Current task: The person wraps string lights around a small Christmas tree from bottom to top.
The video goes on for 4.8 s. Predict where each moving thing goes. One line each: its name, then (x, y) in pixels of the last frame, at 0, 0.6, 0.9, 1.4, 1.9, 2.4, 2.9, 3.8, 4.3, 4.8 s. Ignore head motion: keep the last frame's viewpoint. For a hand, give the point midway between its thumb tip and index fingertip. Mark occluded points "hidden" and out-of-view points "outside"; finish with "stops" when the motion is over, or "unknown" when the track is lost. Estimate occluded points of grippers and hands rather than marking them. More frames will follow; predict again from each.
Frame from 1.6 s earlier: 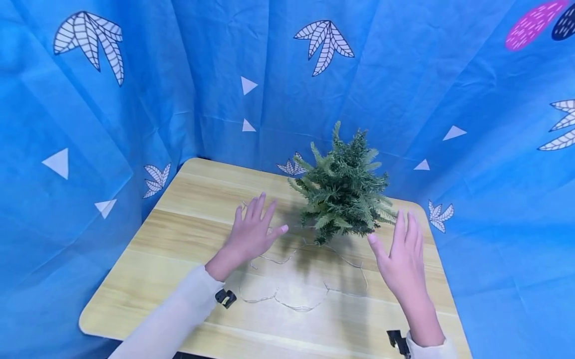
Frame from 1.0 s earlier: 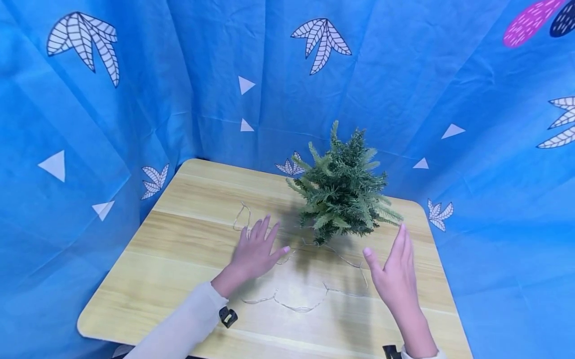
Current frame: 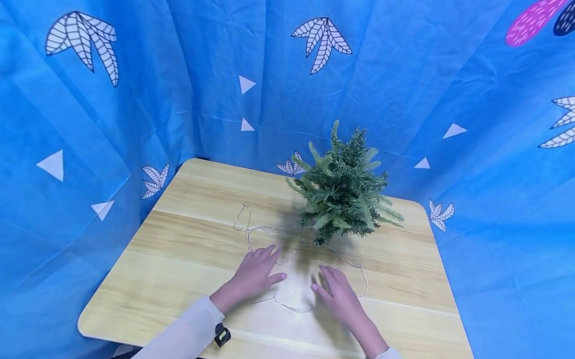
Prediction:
white string lights: (292, 261) (292, 261) (294, 278) (301, 275) (303, 272) (304, 268) (311, 272) (317, 265) (316, 258) (319, 251)
left hand: (279, 264) (279, 296) (275, 300) (275, 291) (273, 292) (276, 286) (289, 286) (274, 271) (267, 259) (260, 246)
right hand: (313, 276) (299, 308) (301, 308) (302, 303) (306, 299) (305, 290) (290, 285) (325, 271) (338, 263) (354, 259)

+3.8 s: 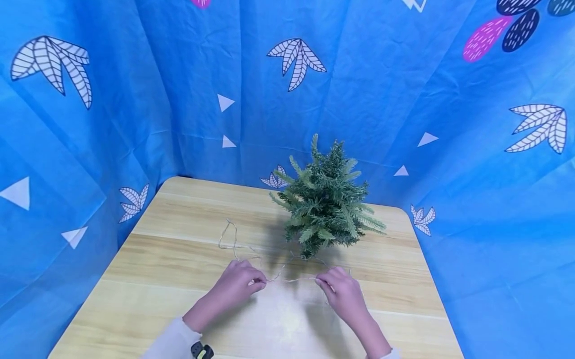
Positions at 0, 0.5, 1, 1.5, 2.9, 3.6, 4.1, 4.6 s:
white string lights: (289, 277) (289, 270) (292, 262) (295, 258) (321, 240) (329, 243) stops
left hand: (261, 287) (253, 275) (246, 262) (242, 252) (268, 214) (282, 219) (289, 223) (287, 224)
right hand: (313, 283) (325, 274) (340, 269) (352, 266) (397, 270) (414, 282) (427, 288) (432, 277)

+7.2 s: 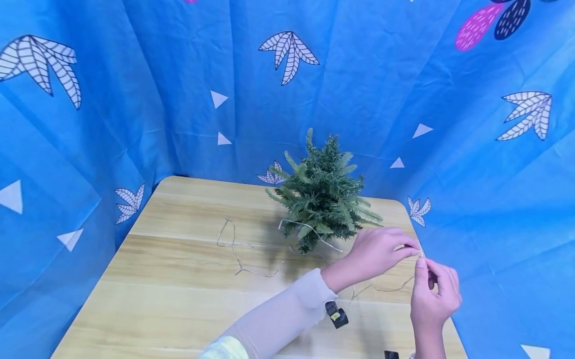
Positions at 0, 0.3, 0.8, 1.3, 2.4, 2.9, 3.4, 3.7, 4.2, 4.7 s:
white string lights: (332, 247) (334, 242) (332, 238) (334, 239) (337, 241) (335, 241) (335, 238) (334, 236) (330, 238) (324, 235)
left hand: (417, 251) (423, 248) (427, 238) (428, 228) (434, 231) (432, 215) (429, 206) (430, 203) stops
right hand: (422, 260) (424, 262) (427, 261) (428, 260) (436, 239) (423, 248) (426, 247) (441, 232) (445, 220) (429, 206)

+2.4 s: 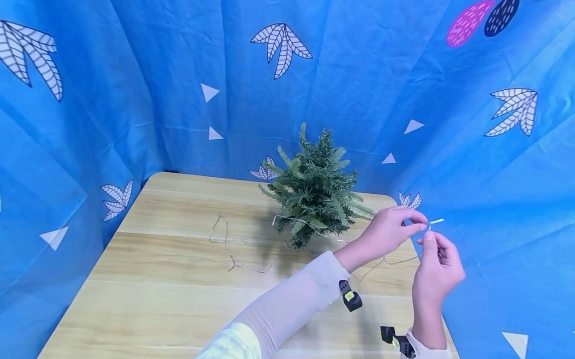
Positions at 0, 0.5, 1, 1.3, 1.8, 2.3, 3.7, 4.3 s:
white string lights: (331, 236) (329, 236) (329, 233) (328, 232) (324, 233) (318, 230) (361, 238) (365, 231)
left hand: (425, 225) (423, 209) (420, 200) (421, 198) (418, 195) (421, 195) (413, 180) (405, 170)
right hand: (427, 233) (414, 242) (417, 241) (432, 226) (436, 214) (421, 201) (410, 188) (395, 200)

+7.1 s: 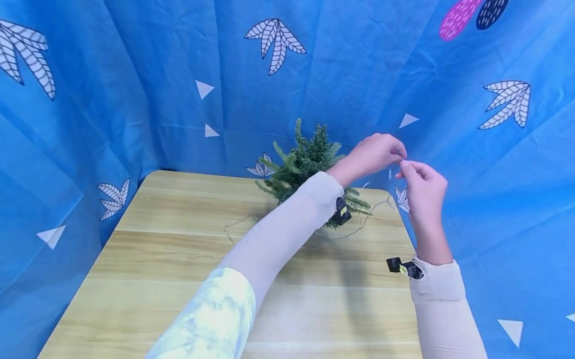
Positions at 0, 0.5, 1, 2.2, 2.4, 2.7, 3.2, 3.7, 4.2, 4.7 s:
white string lights: (377, 199) (391, 165) (385, 163) (361, 164) (360, 165) (359, 174) (367, 205) (373, 200) (385, 187) (383, 166)
left hand: (403, 158) (390, 124) (388, 101) (350, 101) (349, 112) (344, 122) (377, 157) (381, 184) (390, 156) (374, 113)
right hand: (398, 162) (389, 181) (386, 196) (376, 209) (375, 205) (377, 203) (382, 196) (391, 188) (387, 190) (381, 195)

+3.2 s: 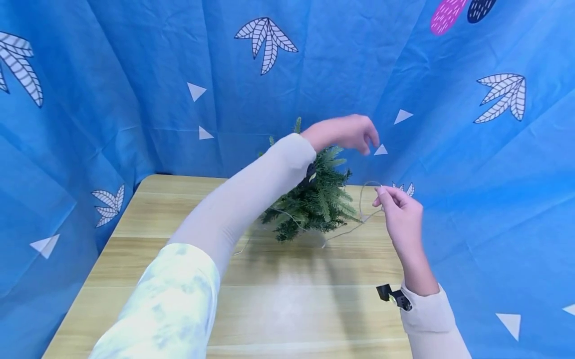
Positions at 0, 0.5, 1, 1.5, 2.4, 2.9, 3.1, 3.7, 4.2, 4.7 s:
white string lights: (359, 199) (366, 194) (378, 180) (375, 159) (355, 158) (350, 154) (349, 154) (340, 155) (338, 160) (334, 162)
left hand: (369, 151) (374, 178) (383, 150) (366, 107) (340, 77) (334, 60) (329, 53) (297, 85) (294, 94) (286, 105)
right hand: (374, 190) (383, 181) (380, 184) (373, 188) (360, 205) (358, 207) (358, 207) (366, 200) (366, 187) (361, 186)

